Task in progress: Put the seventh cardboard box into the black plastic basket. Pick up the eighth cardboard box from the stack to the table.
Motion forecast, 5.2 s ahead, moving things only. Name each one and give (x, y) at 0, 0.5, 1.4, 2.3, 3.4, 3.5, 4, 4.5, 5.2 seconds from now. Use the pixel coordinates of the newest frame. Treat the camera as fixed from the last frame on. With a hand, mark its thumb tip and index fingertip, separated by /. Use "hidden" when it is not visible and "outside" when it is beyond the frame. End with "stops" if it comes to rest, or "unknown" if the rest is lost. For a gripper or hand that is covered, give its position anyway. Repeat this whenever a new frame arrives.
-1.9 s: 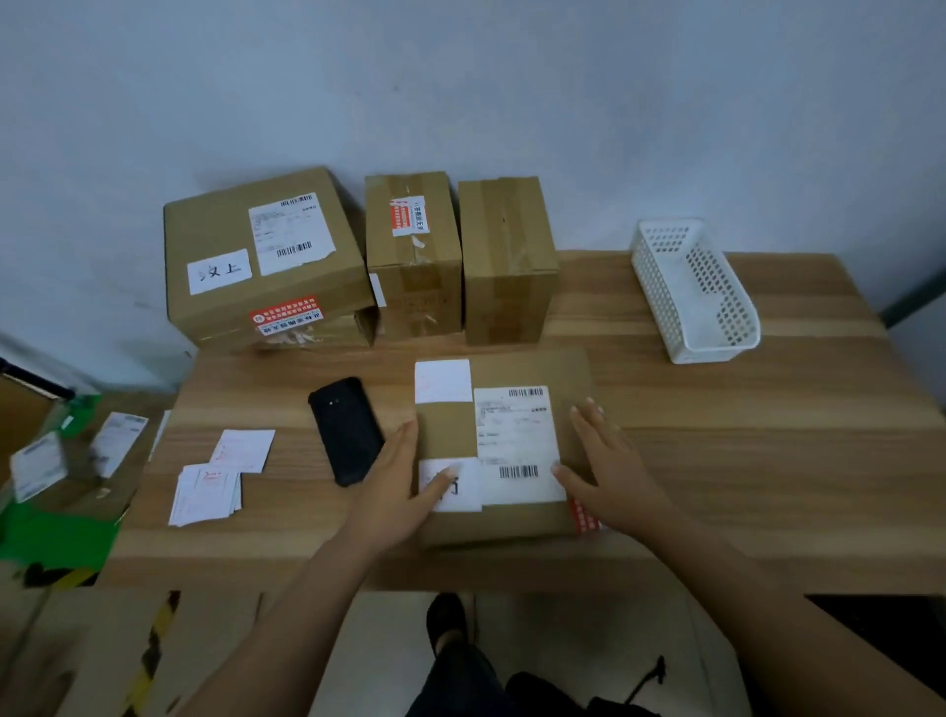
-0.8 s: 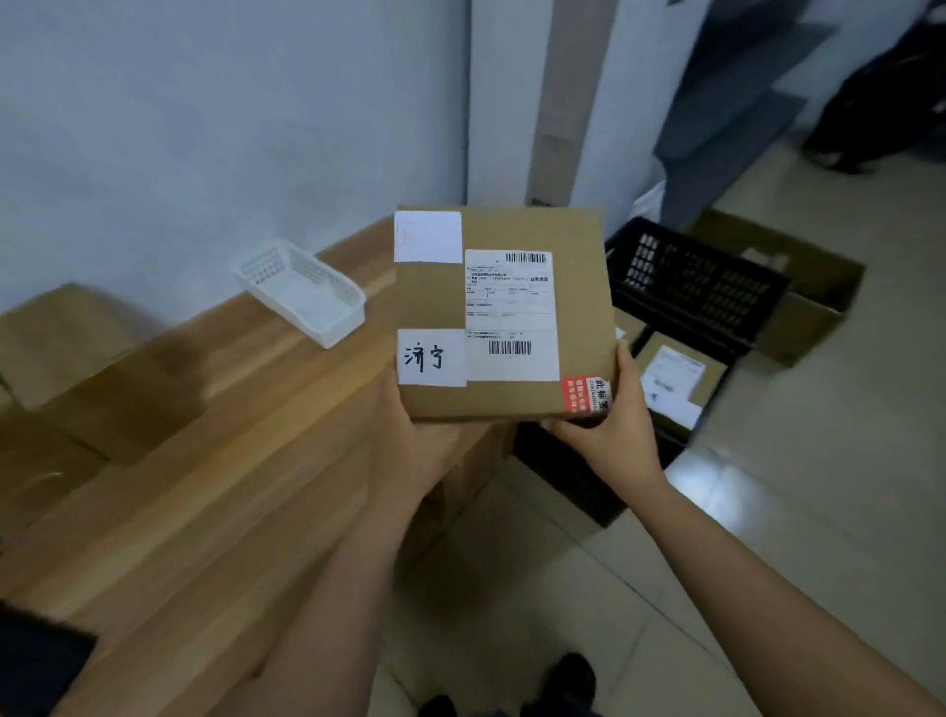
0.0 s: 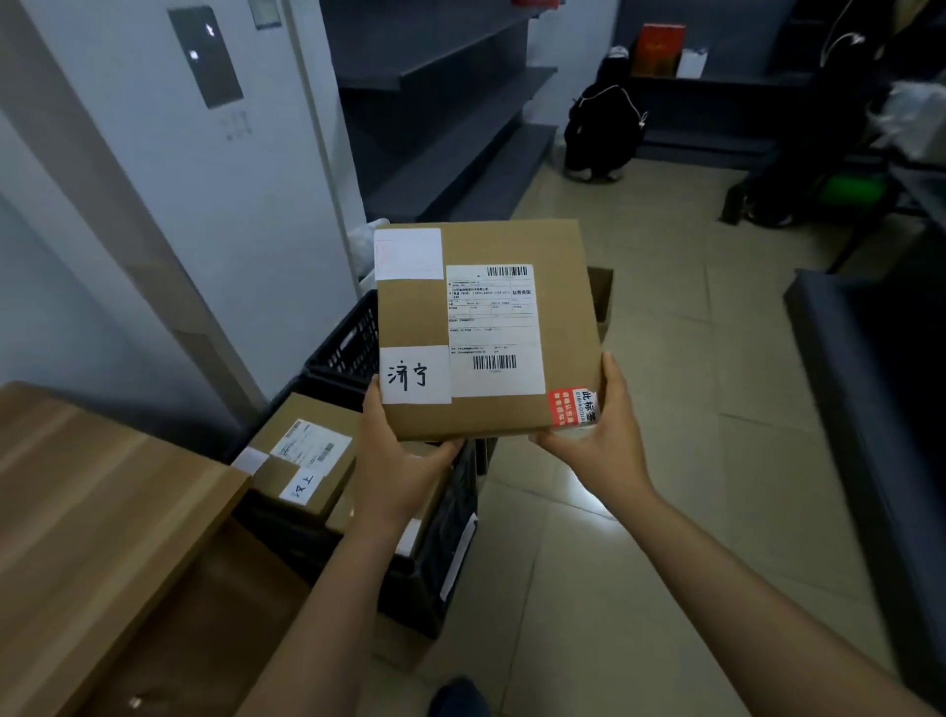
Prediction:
cardboard box marked 济宁: (486, 328) (466, 227) (417, 299) (402, 374) (393, 367) (393, 367) (393, 367) (393, 367) hidden
left hand: (466, 434)/(394, 369) (468, 290)/(414, 254) (452, 318)/(401, 328) (431, 385)/(397, 410) (427, 371)/(404, 371) (424, 354)/(402, 353) (409, 313)/(381, 312) (450, 556)/(406, 589) unknown
right hand: (530, 432)/(607, 353) (504, 284)/(545, 229) (466, 312)/(454, 276) (441, 378)/(424, 348) (427, 357)/(409, 350) (423, 341)/(406, 335) (391, 302)/(365, 295) (395, 512)/(337, 514) unknown

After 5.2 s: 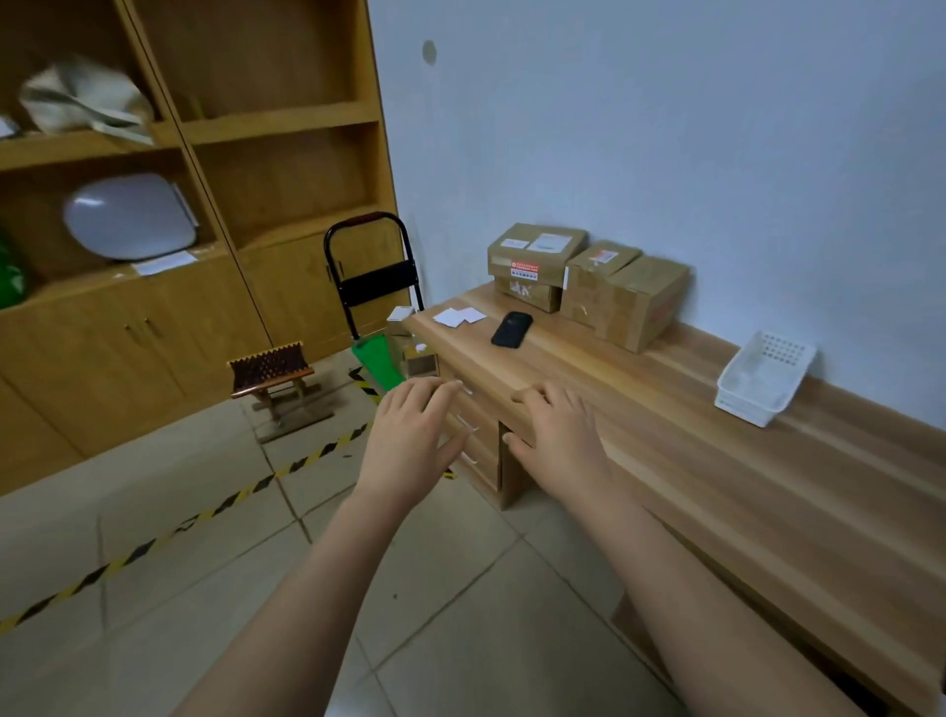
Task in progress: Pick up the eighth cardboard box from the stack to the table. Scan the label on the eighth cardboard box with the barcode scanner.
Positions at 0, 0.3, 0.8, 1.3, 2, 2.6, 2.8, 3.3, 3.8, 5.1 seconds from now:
cardboard box marked 汶上: (535, 253) (535, 253) (535, 253) (535, 253) (534, 248) (558, 199) (583, 218) (579, 328) (562, 348) (568, 354)
black handheld barcode scanner: (511, 330) (511, 330) (511, 330) (511, 330) (511, 330) (511, 330) (511, 330) (511, 330) (511, 330) (511, 302)
left hand: (466, 432)/(455, 388) (440, 338)/(433, 306) (452, 263)/(453, 242) (486, 238)/(486, 223) (503, 257)/(505, 238) (518, 231)/(508, 192) (534, 252)/(526, 206) (525, 341)/(527, 296) (514, 349)/(524, 314) (495, 293)/(505, 282)
right hand: (505, 430)/(512, 394) (474, 342)/(481, 315) (480, 269)/(489, 253) (519, 244)/(531, 232) (535, 268)/(565, 246) (552, 235)/(585, 197) (568, 261)/(609, 222) (558, 365)/(605, 340) (538, 372)/(583, 354) (497, 301)/(525, 303)

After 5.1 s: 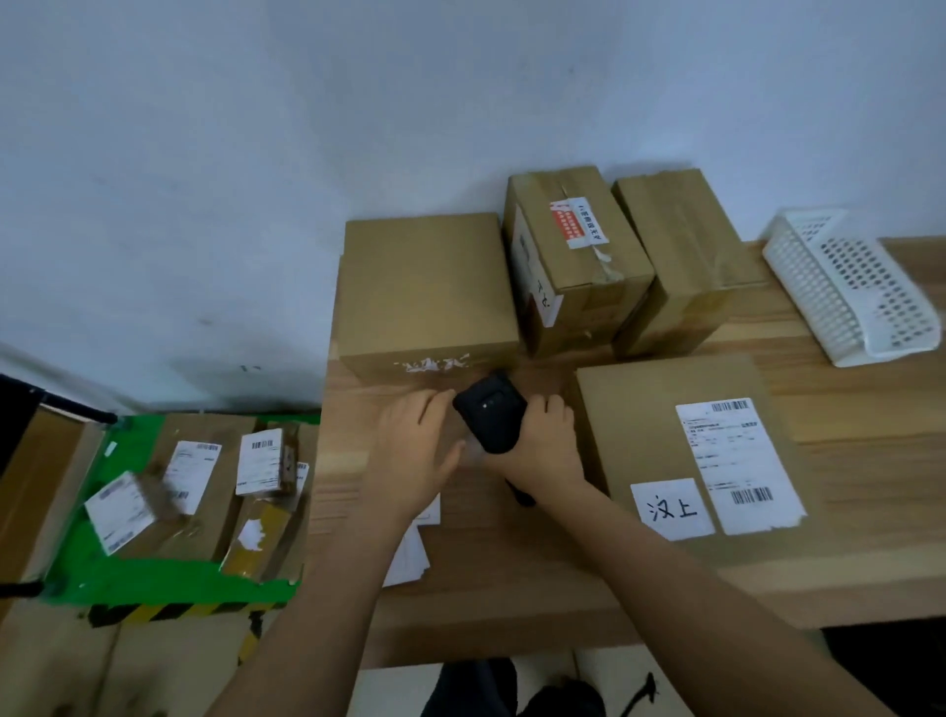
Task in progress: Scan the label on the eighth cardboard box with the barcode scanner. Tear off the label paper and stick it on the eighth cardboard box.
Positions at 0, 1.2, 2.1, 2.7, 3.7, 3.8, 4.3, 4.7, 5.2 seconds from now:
black handheld barcode scanner: (503, 432) (910, 354) (908, 335) (845, 351) (477, 442) (477, 441) (491, 452) stops
white label sticker with red writing: (429, 510) (429, 510) (429, 510) (429, 510) (429, 510) (429, 510) (429, 510) (407, 501) (455, 408)
left hand: (459, 443)/(449, 398) (785, 420)/(767, 362) (765, 439)/(751, 384) (744, 445)/(733, 387) (389, 520)/(362, 482) (392, 519)/(366, 477) (395, 523)/(374, 496) (399, 521)/(374, 493) (426, 424)/(421, 411)
right hand: (478, 453)/(523, 409) (893, 365)/(869, 322) (873, 342)/(834, 322) (832, 369)/(803, 320) (462, 463)/(490, 420) (461, 466)/(491, 424) (421, 503)/(427, 467) (426, 489)/(427, 482) (487, 386)/(488, 380)

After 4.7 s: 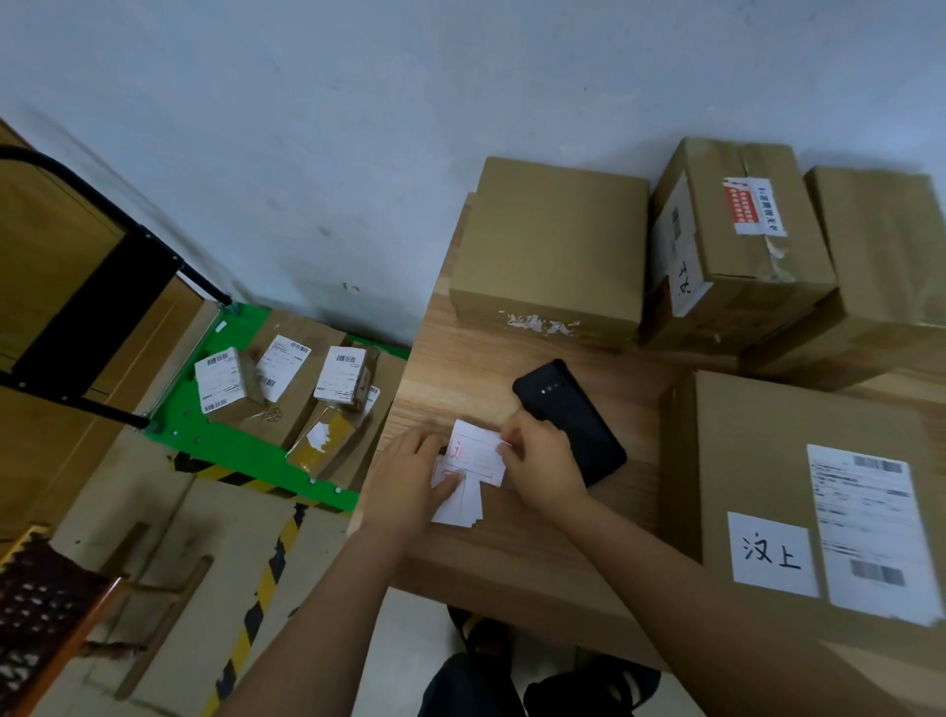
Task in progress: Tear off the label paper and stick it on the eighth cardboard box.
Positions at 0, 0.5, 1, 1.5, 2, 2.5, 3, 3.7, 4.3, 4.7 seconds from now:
white label sticker with red writing: (477, 451) (565, 368) (735, 350) (844, 371) (704, 376) (551, 412) (566, 410) (810, 455) (841, 452) (756, 412)
white label backing sheet: hidden (553, 395) (671, 416) (786, 420) (633, 430) (462, 462) (460, 466) (450, 476) stops
left hand: (464, 467)/(446, 434) (533, 377)/(530, 362) (713, 351)/(710, 355) (847, 385)/(865, 384) (645, 392)/(657, 396) (432, 462)/(432, 465) (460, 446)/(455, 426) (784, 451)/(790, 437) (814, 444)/(808, 435) (731, 392)/(739, 399)
right hand: (499, 446)/(502, 439) (610, 356)/(612, 350) (727, 365)/(731, 319) (872, 395)/(857, 361) (759, 373)/(752, 383) (587, 398)/(586, 409) (592, 406)/(589, 418) (812, 500)/(785, 465) (896, 458)/(889, 472) (794, 412)/(796, 430)

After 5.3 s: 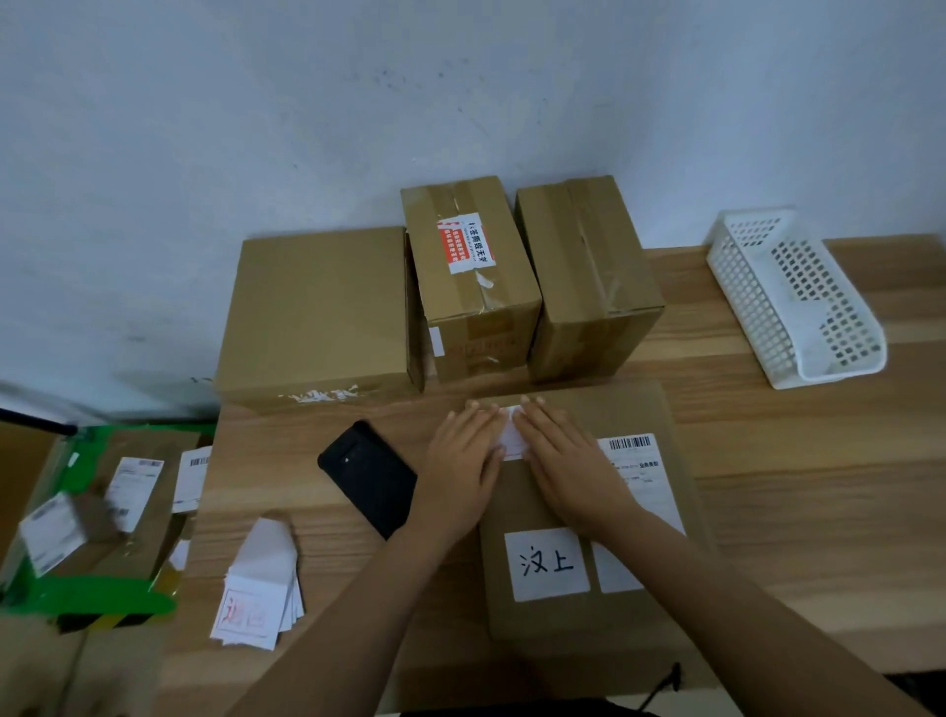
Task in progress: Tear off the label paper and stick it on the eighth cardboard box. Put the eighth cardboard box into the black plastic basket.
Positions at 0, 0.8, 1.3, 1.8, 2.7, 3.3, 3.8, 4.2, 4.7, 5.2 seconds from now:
cardboard box marked 汶上: (594, 510) (595, 514) (640, 524) outside hidden hidden outside outside outside outside
white label sticker with red writing: (508, 433) (524, 455) (581, 451) outside hidden hidden outside outside outside outside
left hand: (500, 442)/(499, 408) (538, 557)/(500, 504) (609, 659)/(548, 539) outside unknown
right hand: (530, 450)/(524, 415) (671, 531)/(693, 462) (692, 657)/(756, 522) outside unknown

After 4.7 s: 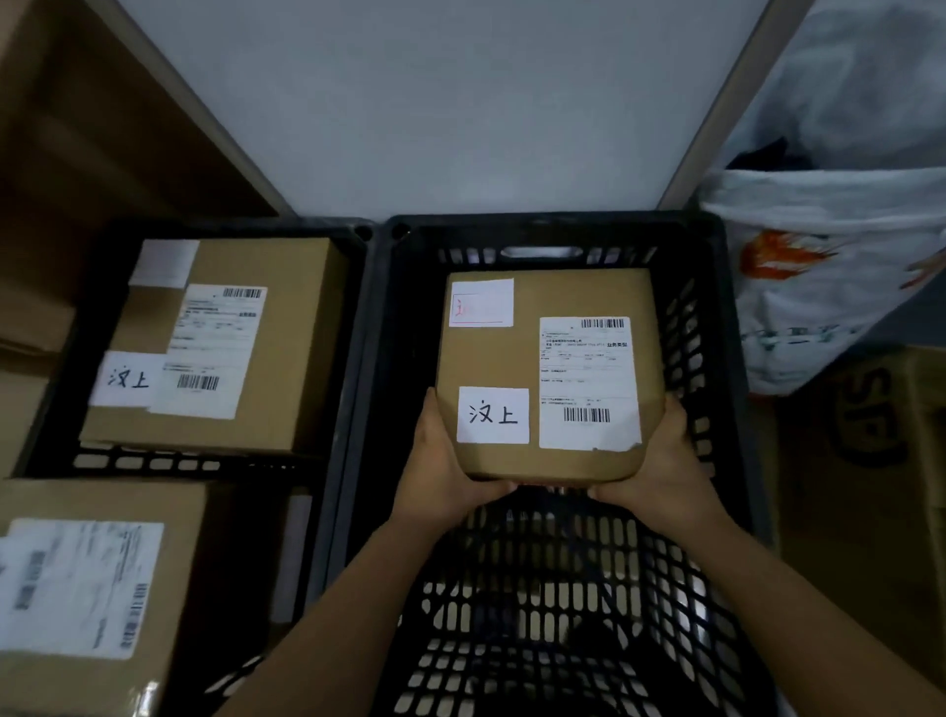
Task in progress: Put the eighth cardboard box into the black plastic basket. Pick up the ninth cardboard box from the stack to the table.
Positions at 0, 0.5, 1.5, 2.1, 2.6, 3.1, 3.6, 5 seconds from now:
left hand: (521, 488)/(443, 383) (514, 474)/(482, 380) unknown
right hand: (585, 490)/(649, 385) (576, 486)/(602, 381) unknown

